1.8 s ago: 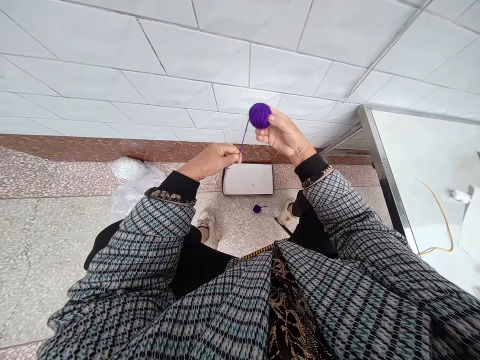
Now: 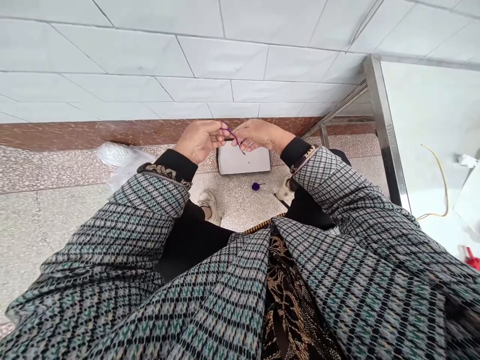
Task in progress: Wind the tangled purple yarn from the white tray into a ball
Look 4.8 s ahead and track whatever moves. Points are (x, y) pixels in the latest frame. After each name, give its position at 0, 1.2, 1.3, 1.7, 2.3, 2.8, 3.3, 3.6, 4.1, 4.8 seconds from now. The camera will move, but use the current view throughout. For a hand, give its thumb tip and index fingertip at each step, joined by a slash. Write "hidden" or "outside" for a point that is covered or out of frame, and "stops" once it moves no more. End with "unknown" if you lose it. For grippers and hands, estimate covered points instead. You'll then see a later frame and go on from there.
purple yarn strand bundle: (234, 137) (228, 124) (229, 123) (243, 133) (239, 116) (238, 137) (238, 128) (236, 136) (238, 127) (237, 128)
left hand: (224, 125)/(224, 128) (220, 124)/(221, 138) (222, 125)/(223, 138) (239, 146)/(242, 155) (231, 138)/(231, 144) (221, 128)/(223, 136) (237, 145)/(237, 152) (221, 126)/(222, 136) (233, 140)/(232, 146) (231, 138)/(230, 144)
right hand: (232, 136)/(232, 141) (229, 122)/(235, 128) (227, 118)/(235, 124) (232, 108)/(233, 114) (223, 102)/(232, 111) (230, 136)/(237, 138) (235, 122)/(238, 127) (221, 134)/(234, 135) (239, 125)/(240, 129) (237, 127)/(240, 130)

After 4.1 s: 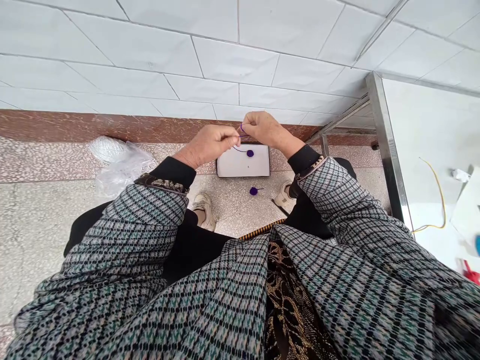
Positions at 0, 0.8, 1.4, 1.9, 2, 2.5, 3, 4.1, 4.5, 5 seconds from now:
purple yarn strand bundle: (242, 130) (242, 131) (241, 127) (247, 111) (245, 117) (245, 122) (240, 139) (239, 124) (238, 118) (232, 113)
left hand: (236, 142)/(235, 149) (235, 140)/(234, 146) (240, 147)/(238, 154) (243, 150)/(243, 157) (247, 154)/(247, 161) (226, 130)/(227, 138) (229, 134)/(231, 140) (235, 130)/(237, 133) (236, 120)/(230, 122) (241, 115)/(234, 125)

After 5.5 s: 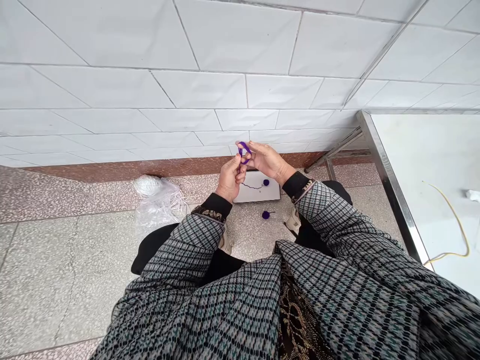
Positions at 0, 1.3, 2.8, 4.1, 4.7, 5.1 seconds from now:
purple yarn strand bundle: (245, 152) (245, 159) (246, 157) (254, 164) (253, 171) (250, 153)
left hand: (245, 150)/(244, 161) (248, 162)/(243, 155) (249, 161)/(243, 155) unknown
right hand: (240, 137)/(237, 145) (238, 151)/(243, 157) (240, 148)/(246, 158) (252, 162)/(256, 158) (253, 169)/(254, 165) (247, 154)/(254, 154)

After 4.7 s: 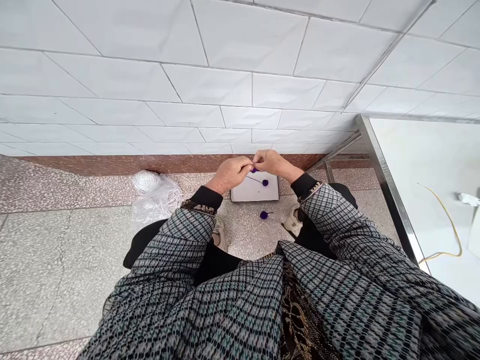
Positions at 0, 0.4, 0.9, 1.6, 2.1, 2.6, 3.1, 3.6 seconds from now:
purple yarn strand bundle: (253, 169) (251, 152) (250, 155) (252, 154) (250, 151) (250, 157) (248, 167) (251, 174)
right hand: (253, 167)/(254, 164) (248, 152)/(255, 152) (245, 156)/(253, 155) (250, 155)/(255, 153) (248, 153)/(253, 152) (245, 159)/(252, 157) (247, 167)/(250, 163) (252, 173)/(253, 167)

